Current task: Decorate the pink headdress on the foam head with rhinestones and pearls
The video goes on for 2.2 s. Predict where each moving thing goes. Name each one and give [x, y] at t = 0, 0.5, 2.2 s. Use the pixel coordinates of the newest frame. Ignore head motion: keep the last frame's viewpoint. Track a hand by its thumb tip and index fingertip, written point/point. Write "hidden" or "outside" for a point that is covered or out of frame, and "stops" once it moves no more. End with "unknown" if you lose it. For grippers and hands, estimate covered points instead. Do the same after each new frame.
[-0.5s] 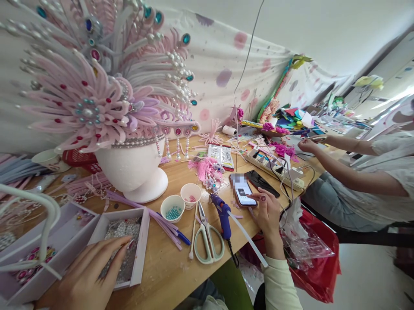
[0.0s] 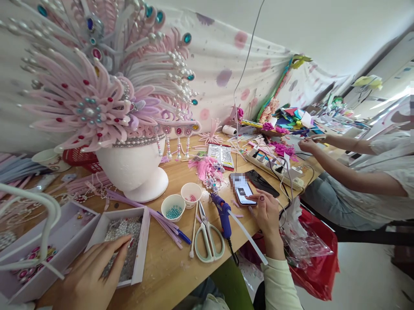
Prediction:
right hand: [261, 197]/[247, 198] [257, 194]/[245, 193] [250, 194]/[239, 192]

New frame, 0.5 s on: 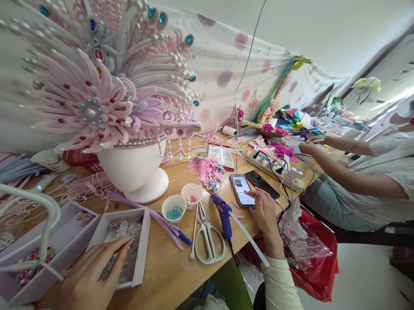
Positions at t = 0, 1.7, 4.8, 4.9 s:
right hand: [258, 196]/[246, 194] [250, 195]/[240, 193] [217, 211]/[218, 207] [219, 209]/[218, 206]

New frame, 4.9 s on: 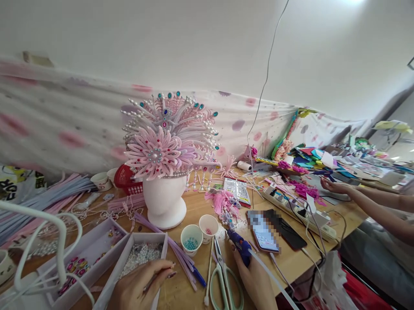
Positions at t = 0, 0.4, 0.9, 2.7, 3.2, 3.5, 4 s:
blue hot glue gun: [241, 245] [255, 250] [220, 253] hidden [236, 276] [242, 267] [236, 244]
left hand: [168, 271]/[171, 269] [176, 262]/[179, 260] [193, 265]/[201, 270] unknown
right hand: [235, 247]/[234, 245] [245, 256]/[244, 258] [209, 263]/[201, 268] unknown

